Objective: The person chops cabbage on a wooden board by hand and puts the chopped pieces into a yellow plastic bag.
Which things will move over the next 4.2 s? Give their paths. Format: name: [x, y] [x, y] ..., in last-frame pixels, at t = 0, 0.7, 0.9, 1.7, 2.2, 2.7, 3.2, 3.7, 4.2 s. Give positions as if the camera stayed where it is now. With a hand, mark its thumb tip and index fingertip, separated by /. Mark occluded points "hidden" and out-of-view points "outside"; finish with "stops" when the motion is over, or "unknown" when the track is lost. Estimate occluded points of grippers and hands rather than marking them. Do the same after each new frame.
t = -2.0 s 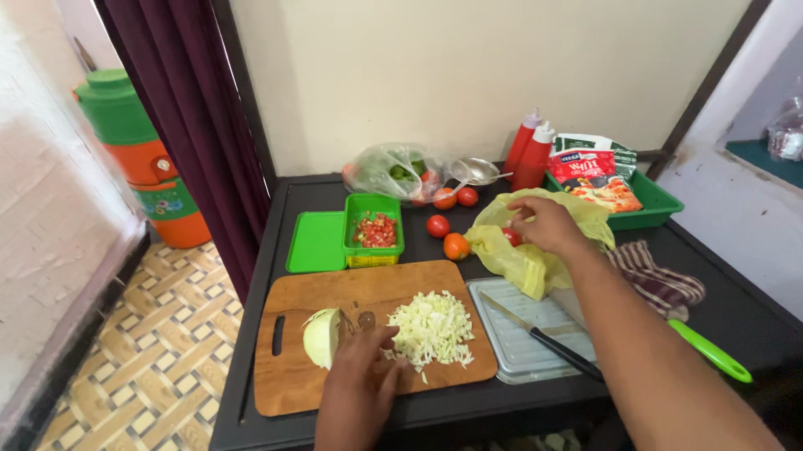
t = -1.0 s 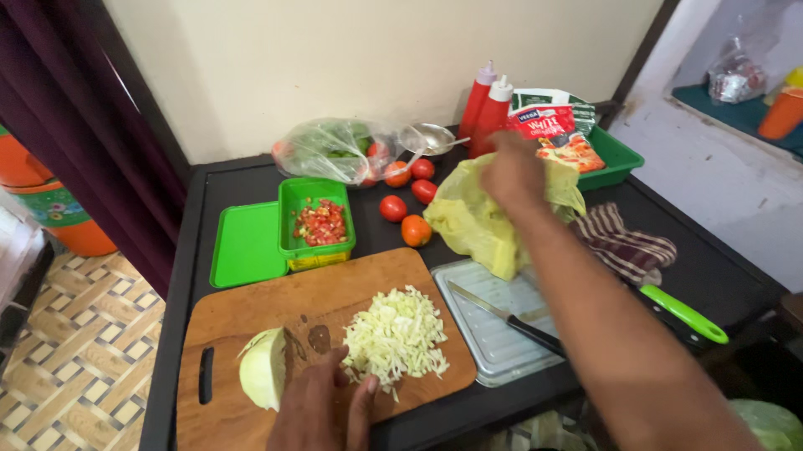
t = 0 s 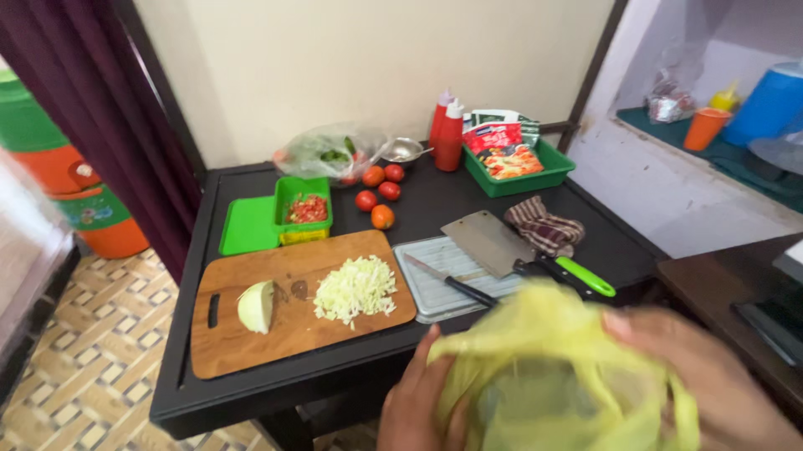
yellow plastic bag: [552, 376] [442, 433] [438, 432] [431, 438] [432, 440] [426, 439] [429, 438] [429, 448] [438, 442]
chopped cabbage: [355, 289] [355, 289] [355, 289] [355, 289] [347, 292] [349, 282] [363, 256] [408, 419] [468, 420]
left hand: [458, 409]/[447, 364] outside/[378, 441] outside/[356, 404] outside/[355, 390] outside/[357, 389] outside/[348, 389] outside/[353, 387] outside/[368, 390] outside/[360, 388]
right hand: [609, 316]/[597, 336] outside/[455, 415] outside/[425, 395] [337, 283]/[348, 252] [328, 309]/[332, 282] [340, 285]/[346, 272] [347, 241]/[349, 244] [395, 417]/[399, 424] [444, 390]/[444, 391]

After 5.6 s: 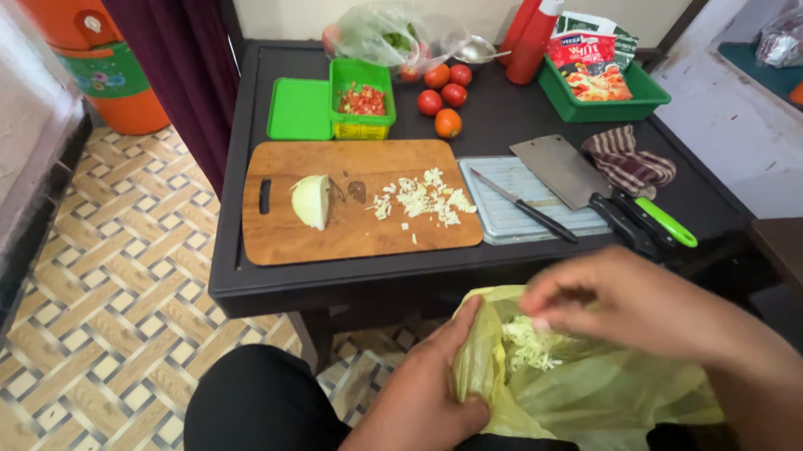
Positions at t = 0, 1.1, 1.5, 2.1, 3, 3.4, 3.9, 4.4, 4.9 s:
yellow plastic bag: [571, 376] [524, 354] [522, 353] [517, 354] [499, 342] [492, 341] [491, 344] [497, 346] [475, 347]
chopped cabbage: [529, 343] [529, 343] [529, 343] [529, 343] [529, 343] [529, 343] [529, 343] [529, 343] [482, 254]
left hand: [479, 407]/[472, 297] [458, 370]/[466, 293] [457, 372]/[464, 297] [454, 369]/[462, 294] [437, 353]/[434, 280] [437, 355]/[436, 283] [439, 354]/[437, 284] [439, 363]/[442, 292] [445, 369]/[445, 292]
right hand: [536, 327]/[526, 316] [437, 234]/[466, 188] [421, 199]/[444, 160] [365, 206]/[384, 193] [405, 236]/[409, 197] [424, 220]/[423, 206] [449, 224]/[429, 211] [441, 191]/[436, 179] [495, 248]/[482, 230]

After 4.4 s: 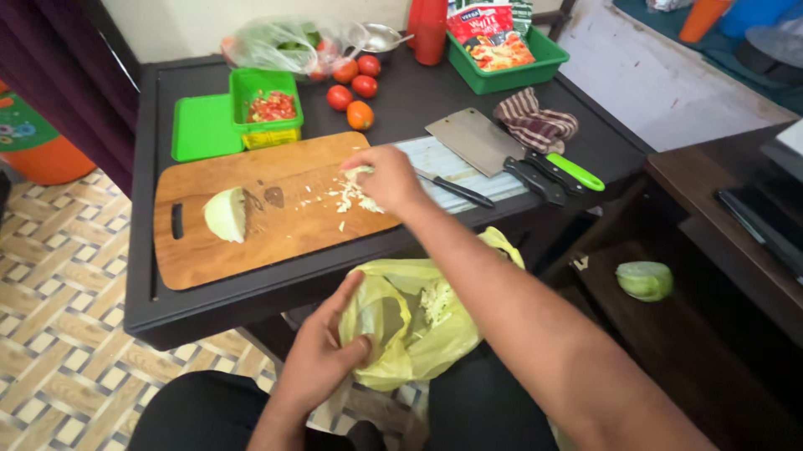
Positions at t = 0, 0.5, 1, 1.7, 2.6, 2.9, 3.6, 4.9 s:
yellow plastic bag: [420, 316] [397, 321] [394, 334] [486, 338] [495, 317] [470, 311] [456, 306] [455, 306]
chopped cabbage: [437, 302] [391, 231] [427, 269] [473, 316] stops
left hand: [366, 344]/[361, 275] [370, 348]/[363, 274] [356, 369]/[354, 282] [373, 373]/[402, 330] [423, 340]/[406, 264] [419, 330]/[399, 266] [408, 330]/[396, 272] [404, 331]/[390, 271]
right hand: [353, 179]/[347, 168] [401, 223]/[389, 208] [356, 333]/[351, 316] [526, 374]/[515, 310] [437, 230]/[428, 224] [358, 151]/[347, 142] [328, 196]/[296, 188] [348, 170]/[342, 162]

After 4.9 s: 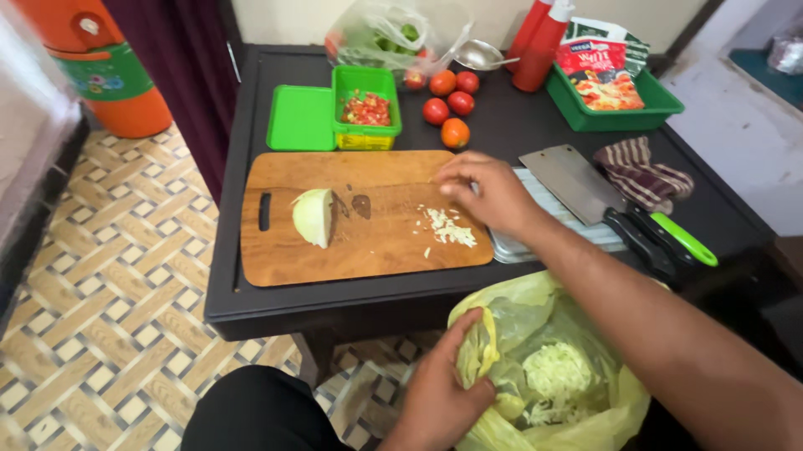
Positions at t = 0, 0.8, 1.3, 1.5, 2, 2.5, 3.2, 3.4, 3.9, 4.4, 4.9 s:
yellow plastic bag: [552, 370] [543, 377] [544, 387] [542, 386] [541, 385] [540, 377] [548, 382] [549, 384] [544, 403] [548, 400] [584, 407]
left hand: [488, 383]/[478, 310] [484, 380]/[474, 306] [482, 378]/[471, 305] [482, 380]/[473, 306] [477, 379]/[469, 310] [476, 373]/[465, 307] [476, 376]/[462, 310] [475, 377]/[460, 309] [470, 376]/[457, 309] [469, 374]/[457, 310] [501, 414]/[490, 327]
right hand: [447, 190]/[442, 181] [428, 214]/[414, 207] [493, 240]/[471, 217] [466, 233]/[454, 214] [425, 243]/[437, 202] [422, 238]/[431, 219] [466, 251]/[441, 238] [458, 238]/[446, 229] [462, 242]/[447, 235] [497, 204]/[491, 192] [561, 359]/[551, 348]

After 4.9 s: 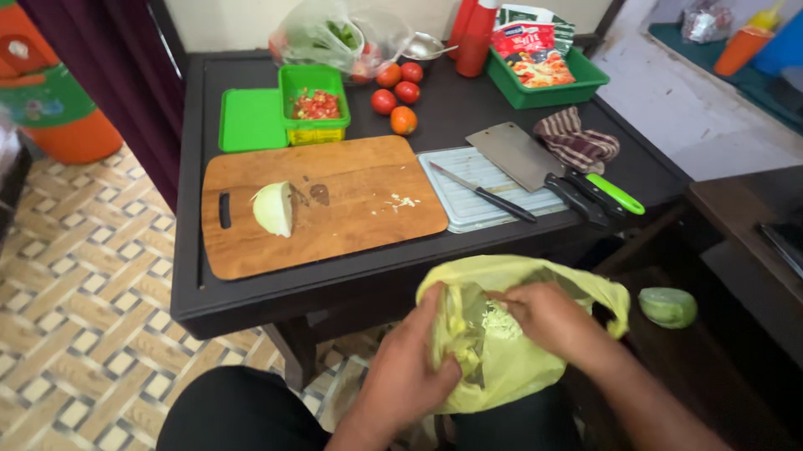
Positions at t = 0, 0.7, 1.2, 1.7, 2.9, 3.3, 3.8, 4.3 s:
yellow plastic bag: [504, 332] [563, 340] [679, 329] [765, 364] [779, 368] hidden hidden hidden
chopped cabbage: [502, 322] [521, 322] [621, 338] [729, 370] hidden hidden hidden hidden
pale cabbage wedge: [272, 208] [272, 208] [272, 208] [272, 208] [272, 208] [272, 208] [263, 199] [369, 209]
small black-handled knife: [481, 192] [481, 192] [481, 192] [481, 192] [481, 192] [481, 192] [462, 174] [467, 164]
left hand: [447, 359]/[430, 284] [456, 364]/[440, 297] [562, 326]/[550, 263] [714, 390]/[722, 324] [499, 326]/[504, 282] [250, 208]/[221, 183] [268, 205]/[245, 177] [361, 219]/[373, 185]
right hand: [505, 309]/[497, 302] [559, 370]/[554, 305] [628, 359]/[659, 305] [722, 416]/[755, 381] [606, 308]/[607, 283] [450, 192]/[462, 171] [462, 190]/[464, 168] [468, 178]/[471, 153]

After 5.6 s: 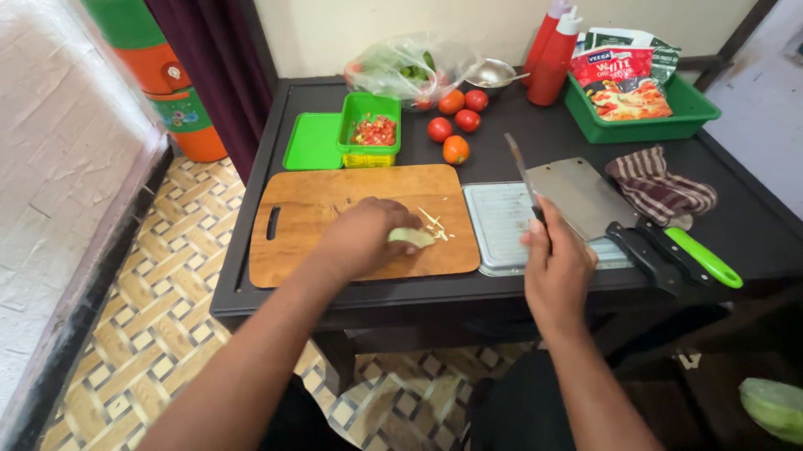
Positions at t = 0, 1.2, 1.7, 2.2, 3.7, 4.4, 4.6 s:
small black-handled knife: [534, 204] [446, 275] [446, 270] [447, 278] [434, 269] [450, 265] [438, 271]
left hand: [412, 255]/[418, 232] [420, 255]/[417, 233] [418, 255]/[412, 231] [417, 254]/[410, 231] [408, 254]/[405, 233] stops
right hand: [535, 222]/[539, 197] [446, 302]/[449, 264] [452, 298]/[456, 268] [454, 314]/[458, 283] [434, 291]/[440, 267] [454, 293]/[461, 265] [443, 300]/[453, 274]

